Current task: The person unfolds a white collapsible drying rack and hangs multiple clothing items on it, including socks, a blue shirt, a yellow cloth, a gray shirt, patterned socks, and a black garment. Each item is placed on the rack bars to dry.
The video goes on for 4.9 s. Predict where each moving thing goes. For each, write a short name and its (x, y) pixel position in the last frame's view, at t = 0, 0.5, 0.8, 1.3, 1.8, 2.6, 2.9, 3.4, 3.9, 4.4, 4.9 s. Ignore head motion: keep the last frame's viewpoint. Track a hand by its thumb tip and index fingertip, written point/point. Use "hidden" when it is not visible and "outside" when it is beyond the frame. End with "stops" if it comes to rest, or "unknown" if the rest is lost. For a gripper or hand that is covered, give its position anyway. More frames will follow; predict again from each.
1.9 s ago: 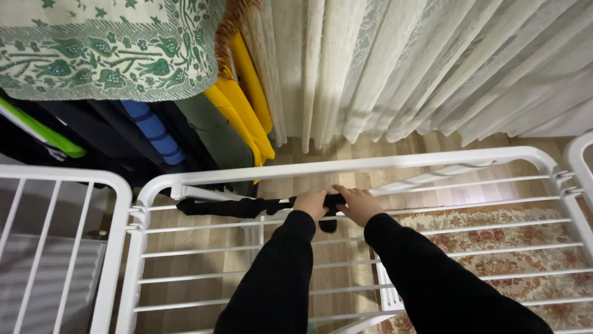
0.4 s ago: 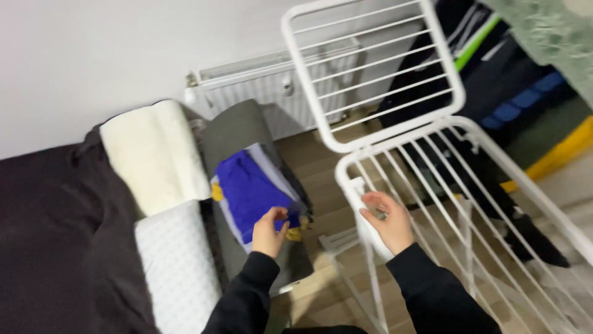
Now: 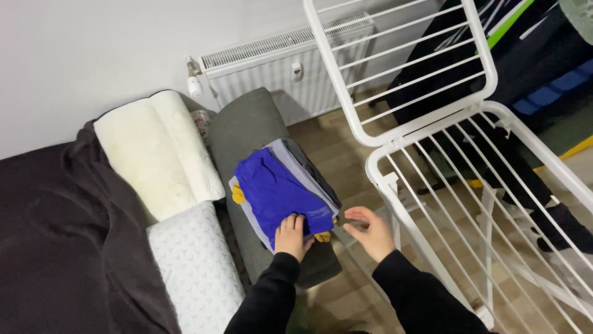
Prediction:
blue garment: (278, 193) (283, 192) (322, 207) (583, 299) outside outside outside outside outside outside outside
left hand: (312, 242)/(302, 218) (307, 222)/(303, 221) (354, 217)/(349, 212) (542, 250)/(566, 248) outside outside outside outside outside outside outside
right hand: (345, 226)/(346, 214) (328, 234)/(339, 210) (357, 209)/(359, 195) outside outside outside outside outside outside outside outside

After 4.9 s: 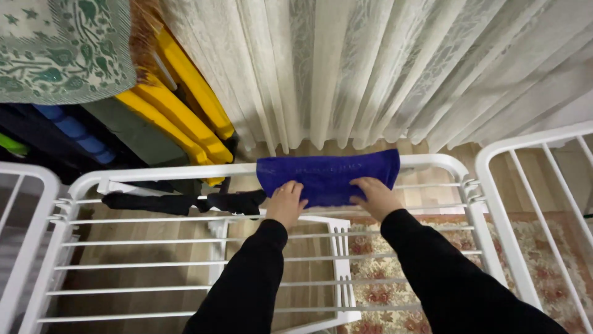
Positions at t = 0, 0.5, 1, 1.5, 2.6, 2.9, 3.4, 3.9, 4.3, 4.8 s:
blue garment: (328, 178) (326, 204) (307, 208) stops
yellow sock: outside outside outside outside outside outside outside (529, 222) (479, 189) (473, 194)
left hand: (308, 200)/(302, 185) (293, 203)/(289, 190) (200, 283)/(190, 270) outside outside outside outside/(245, 321) (387, 209)/(394, 191) (405, 215)/(394, 203) (429, 197)/(427, 184)
right hand: (350, 199)/(351, 182) (361, 199)/(357, 183) (211, 291)/(208, 267) outside outside outside (564, 262)/(547, 234) outside (564, 224)/(585, 166) (465, 175)/(473, 179)

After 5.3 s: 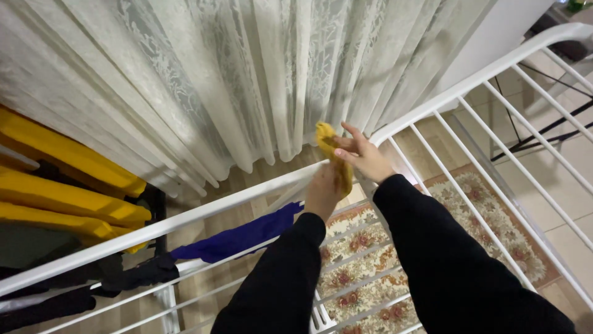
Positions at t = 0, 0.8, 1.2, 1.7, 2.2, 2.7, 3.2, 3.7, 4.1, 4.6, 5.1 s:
yellow sock: (335, 158) (341, 201) (350, 189) stops
left hand: (345, 179)/(339, 163) (328, 198)/(326, 184) (290, 237)/(289, 219) outside outside outside unknown
right hand: (336, 152)/(343, 123) (355, 184)/(346, 181) (335, 193)/(330, 175) outside outside outside outside unknown

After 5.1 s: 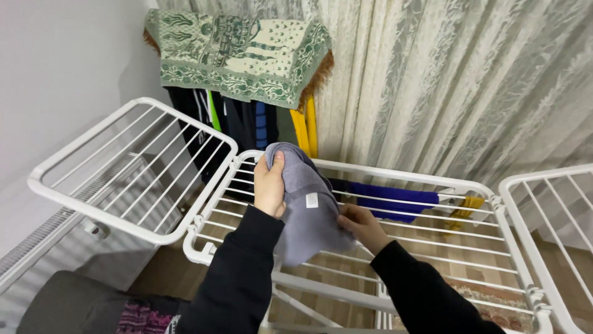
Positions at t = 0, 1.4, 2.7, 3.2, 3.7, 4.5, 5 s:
lavender-gray cloth: (306, 206) (305, 221) (351, 154) (321, 140) (304, 179) (300, 189) (296, 182)
left hand: (279, 149)/(282, 149) (262, 151)/(271, 143) (297, 202)/(288, 195) (267, 157)/(256, 142) (275, 204)/(280, 192) (274, 192)/(275, 193) (276, 187)/(274, 192)
right hand: (335, 217)/(336, 217) (348, 190)/(356, 185) (382, 70)/(391, 70) (343, 100)/(347, 99) (313, 132)/(315, 130) (305, 155)/(304, 154) (299, 153)/(301, 146)

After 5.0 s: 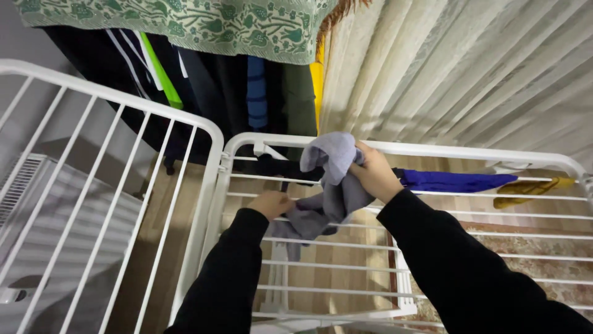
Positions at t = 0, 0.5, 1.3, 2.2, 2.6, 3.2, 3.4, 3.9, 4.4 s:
lavender-gray cloth: (326, 193) (328, 197) (330, 187) (323, 205) (315, 221) (314, 231) (317, 227) (320, 219) (327, 222)
left hand: (293, 200)/(288, 204) (347, 191)/(328, 134) (213, 129)/(215, 128) (266, 230)/(273, 207) (281, 209)/(273, 206) (244, 217)/(240, 217) (254, 218)/(246, 218) (250, 202)/(242, 202) (232, 196)/(229, 198)
right hand: (342, 162)/(342, 147) (330, 170)/(333, 161) (451, 123)/(462, 128) (370, 230)/(352, 213) (347, 207)/(349, 210) (390, 230)/(393, 226) (385, 227)/(388, 223) (414, 206)/(418, 203) (423, 198)/(419, 198)

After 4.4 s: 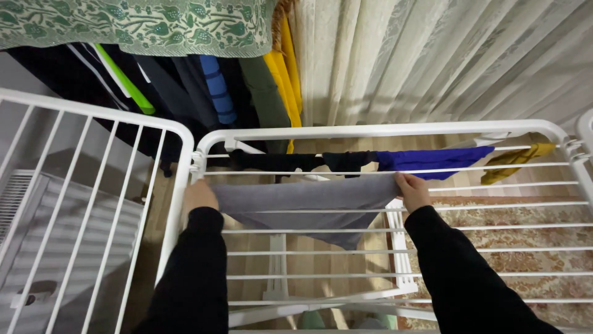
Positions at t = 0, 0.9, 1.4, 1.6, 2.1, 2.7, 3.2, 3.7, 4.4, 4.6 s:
lavender-gray cloth: (306, 206) (301, 206) (279, 205) stops
left hand: (206, 188)/(204, 190) (216, 188)/(209, 182) (222, 176)/(220, 173) (228, 192)/(227, 189) (200, 264)/(201, 257) outside outside outside outside outside
right hand: (398, 174)/(395, 174) (386, 182)/(392, 182) (367, 175)/(368, 165) (353, 187)/(353, 180) (321, 219)/(316, 208) outside outside outside outside (396, 289)/(404, 285)

